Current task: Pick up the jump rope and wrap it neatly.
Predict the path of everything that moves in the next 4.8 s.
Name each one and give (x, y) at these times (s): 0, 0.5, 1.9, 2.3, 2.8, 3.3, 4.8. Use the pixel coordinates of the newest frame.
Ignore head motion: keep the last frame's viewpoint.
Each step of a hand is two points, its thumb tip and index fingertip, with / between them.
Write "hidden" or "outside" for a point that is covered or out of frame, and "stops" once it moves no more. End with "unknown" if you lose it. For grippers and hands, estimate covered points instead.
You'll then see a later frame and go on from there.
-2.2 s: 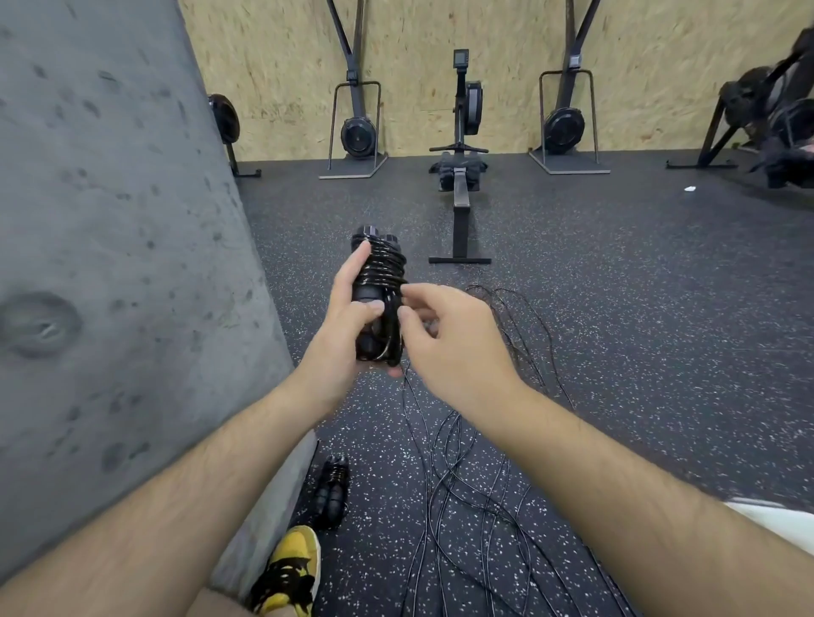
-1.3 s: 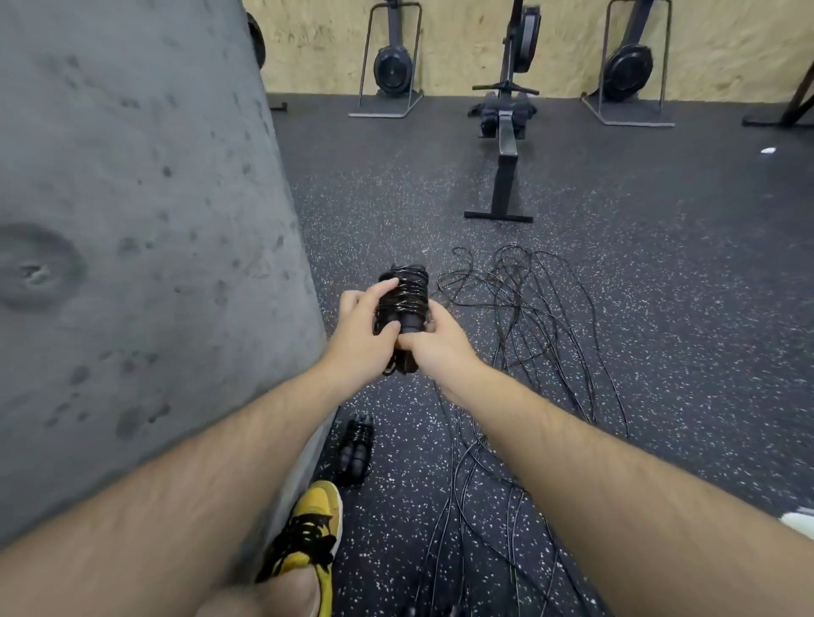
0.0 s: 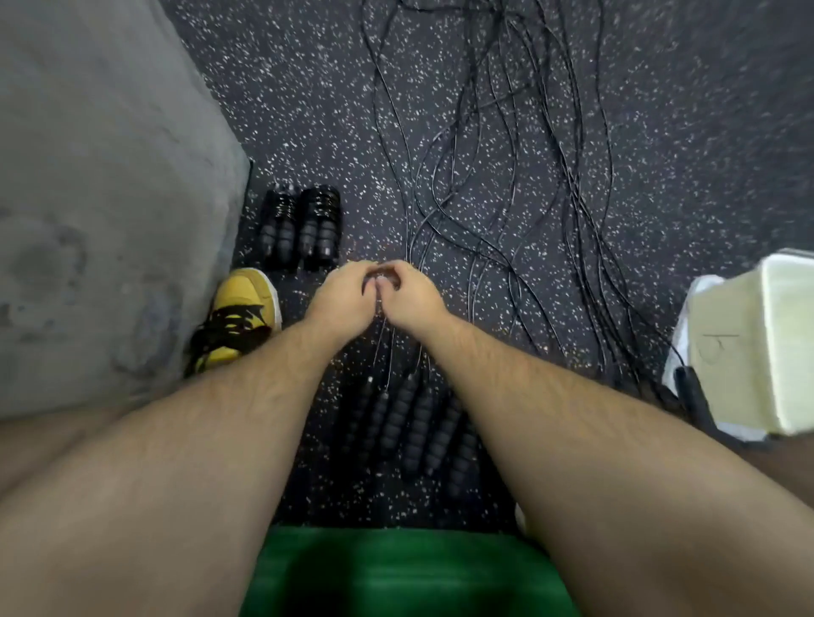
black jump rope with foam handles: (364, 420) (383, 408) (368, 417) (361, 347) (382, 158) (481, 180) (532, 346)
left hand: (369, 282)/(379, 274) (387, 400)/(387, 375) (378, 369)/(382, 378) (366, 251)/(373, 279) outside outside outside
right hand: (383, 278)/(378, 273) (398, 383)/(392, 367) (375, 364)/(373, 358) (366, 245)/(353, 263) outside outside outside

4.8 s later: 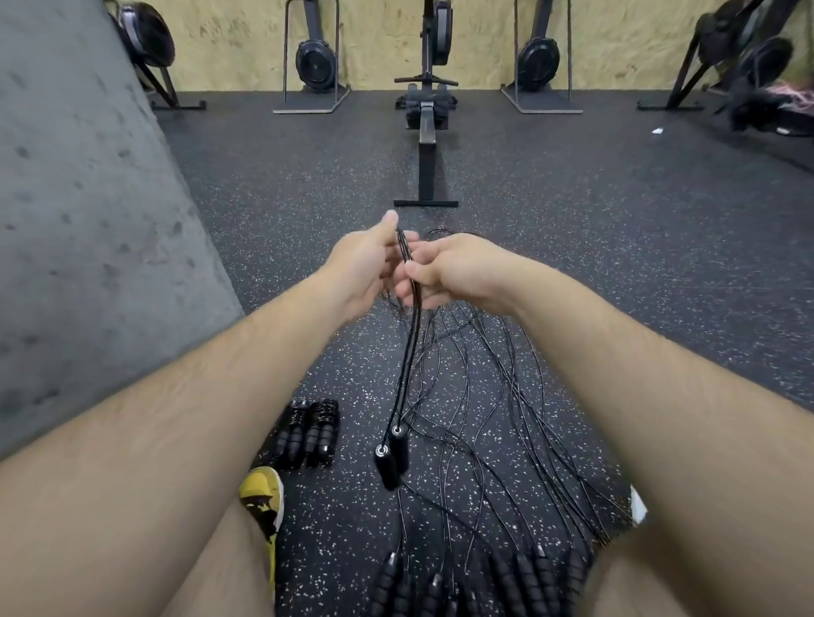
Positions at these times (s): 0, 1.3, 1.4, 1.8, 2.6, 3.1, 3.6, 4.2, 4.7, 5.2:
black jump rope with foam handles: (393, 457) (421, 425) (440, 392) (413, 396) (411, 339) (409, 320) (411, 321) (411, 284) (424, 276) (420, 265)
left hand: (393, 217)/(416, 241) (413, 257)/(430, 281) (418, 288)/(432, 295) (418, 215)/(429, 230) (420, 238)/(430, 252) (445, 278)/(442, 272) (443, 279)/(435, 280) (417, 229)/(425, 254) (420, 287)/(382, 232) (395, 282)/(386, 245)
right hand: (407, 271)/(397, 283) (413, 242)/(425, 258) (418, 229)/(421, 245) (415, 291)/(427, 300) (411, 284)/(427, 291) (419, 242)/(424, 256) (434, 229)/(440, 252) (381, 338)/(428, 268) (449, 310)/(450, 271) (431, 289)/(444, 253)

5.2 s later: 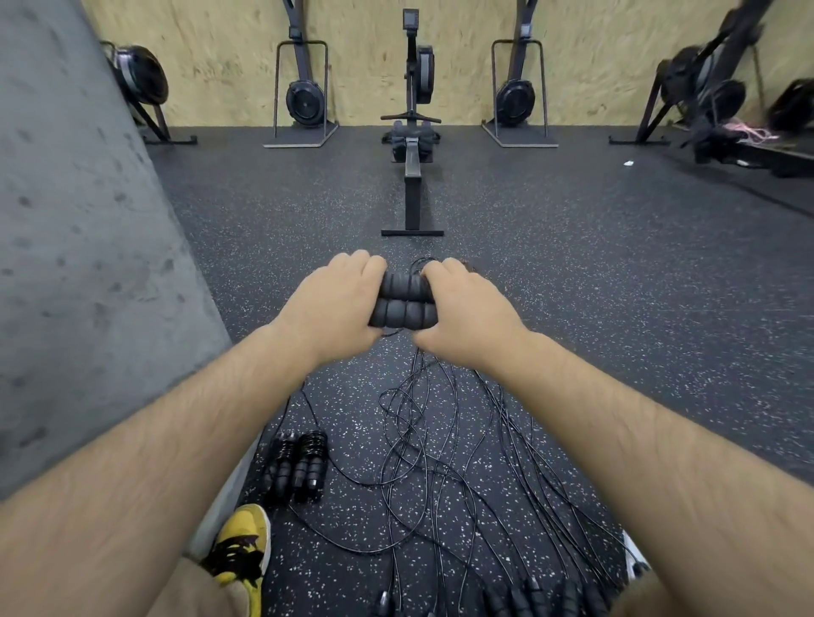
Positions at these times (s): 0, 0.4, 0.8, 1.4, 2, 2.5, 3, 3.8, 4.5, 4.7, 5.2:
black jump rope with foam handles: (404, 300) (401, 271) (400, 262) (353, 279) (363, 274) (370, 279) (355, 310) (350, 260) (371, 321) (381, 320) (355, 267)
left hand: (381, 317)/(372, 282) (392, 295)/(372, 256) (396, 293)/(385, 250) (352, 305)/(325, 263) (376, 305)/(356, 233) (382, 308)/(362, 259) (370, 335)/(363, 287) (372, 286)/(348, 247) (384, 350)/(378, 303) (394, 350)/(398, 290) (375, 295)/(358, 251)
right hand: (415, 323)/(427, 289) (406, 311)/(450, 239) (344, 313)/(330, 334) (408, 272)/(421, 288) (386, 277)/(414, 283) (389, 276)/(415, 266) (413, 256)/(412, 266) (387, 292)/(378, 317) (410, 278)/(412, 285) (426, 270)/(422, 279) (376, 308)/(368, 331)

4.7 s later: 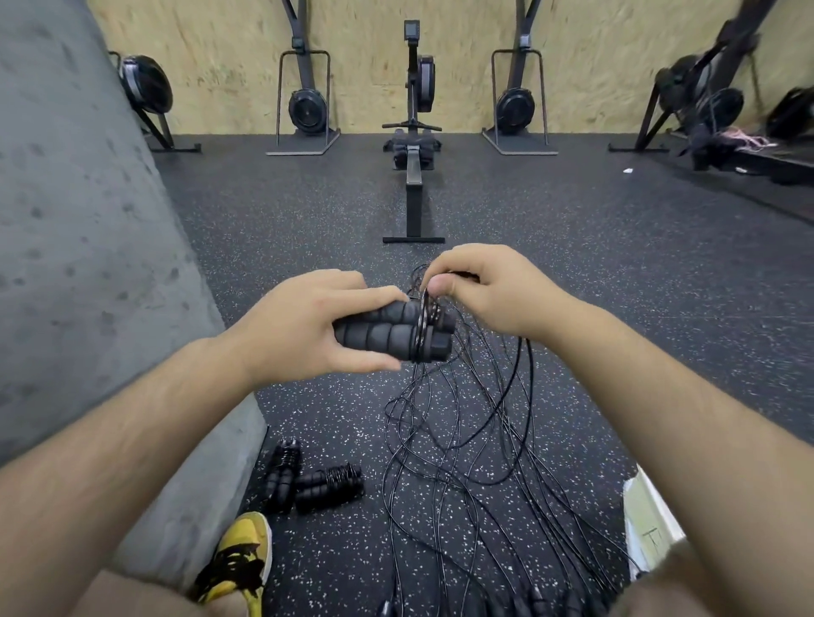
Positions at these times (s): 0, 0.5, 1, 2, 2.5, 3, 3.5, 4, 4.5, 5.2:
black jump rope with foam handles: (385, 329) (360, 277) (353, 300) (366, 276) (375, 322) (423, 319) (392, 283) (362, 292) (414, 354) (368, 276)
left hand: (398, 359)/(402, 300) (379, 305)/(362, 261) (369, 327)/(351, 287) (372, 302)/(365, 248) (380, 345)/(383, 298) (427, 359)/(426, 291) (400, 318)/(382, 263) (367, 327)/(357, 278) (413, 389)/(417, 328) (366, 312)/(351, 244)
right hand: (430, 281)/(425, 289) (380, 317)/(372, 340) (400, 282)/(410, 292) (388, 314)/(382, 342) (404, 290)/(409, 297) (448, 311)/(433, 300) (409, 310)/(408, 336) (400, 318)/(421, 342) (433, 290)/(437, 304) (383, 320)/(387, 342)

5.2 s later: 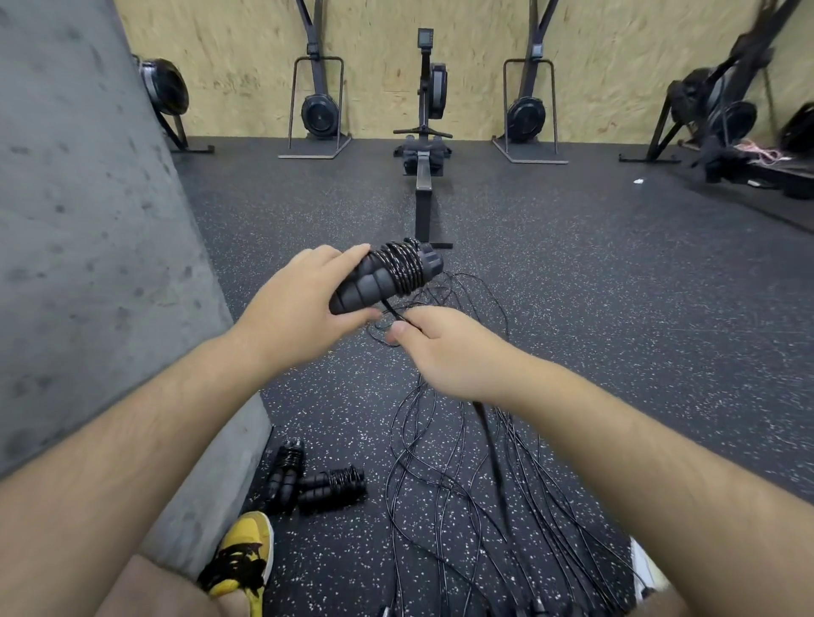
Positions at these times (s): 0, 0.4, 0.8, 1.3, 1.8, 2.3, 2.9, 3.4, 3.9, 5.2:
black jump rope with foam handles: (380, 279) (377, 314) (415, 359) (424, 303) (375, 297) (415, 350) (427, 287) (380, 265) (377, 263) (382, 253)
left hand: (377, 315)/(364, 247) (368, 345)/(378, 283) (400, 373)/(428, 324) (424, 352)/(415, 273) (363, 334)/(360, 274) (404, 375)/(409, 333) (428, 331)/(409, 279) (395, 290)/(359, 247) (372, 251)/(388, 203) (367, 277)/(386, 194)
right hand: (394, 322)/(397, 344) (410, 315)/(427, 331) (425, 313)/(433, 307) (420, 327)/(414, 338) (378, 357)/(397, 384) (411, 302)/(414, 308) (404, 337)/(394, 352) (386, 320)/(391, 333) (373, 291)/(382, 233) (388, 285)/(390, 299)

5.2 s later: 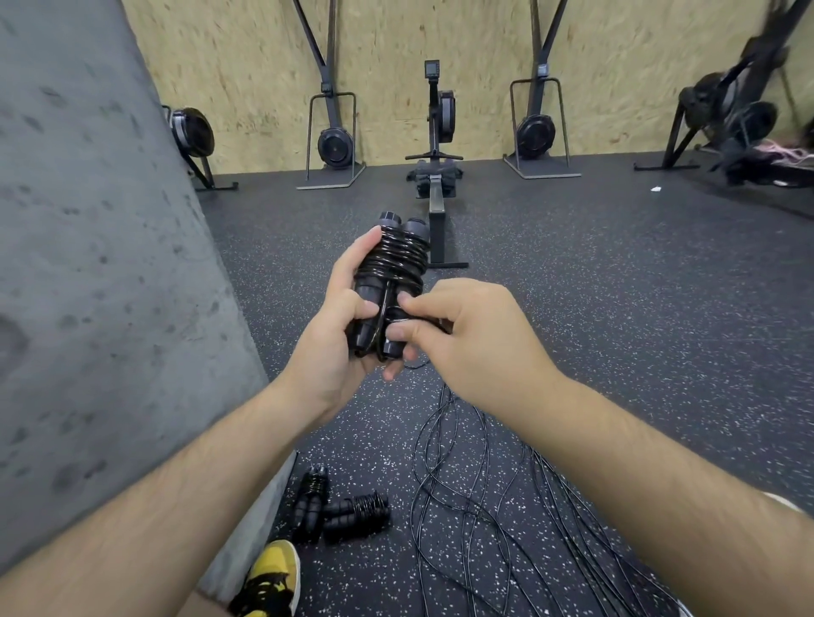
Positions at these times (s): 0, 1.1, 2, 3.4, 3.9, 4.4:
black jump rope with foam handles: (390, 288) (381, 284) (388, 280) (397, 286) (375, 272) (384, 277)
left hand: (378, 311)/(393, 232) (374, 302)/(386, 229) (377, 317)/(388, 228) (393, 309)/(399, 233) (373, 294)/(371, 215) (383, 304)/(380, 228)
right hand: (397, 317)/(401, 330) (414, 309)/(401, 317) (421, 325)/(410, 299) (409, 309)/(406, 308) (425, 306)/(418, 307) (402, 313)/(400, 324)

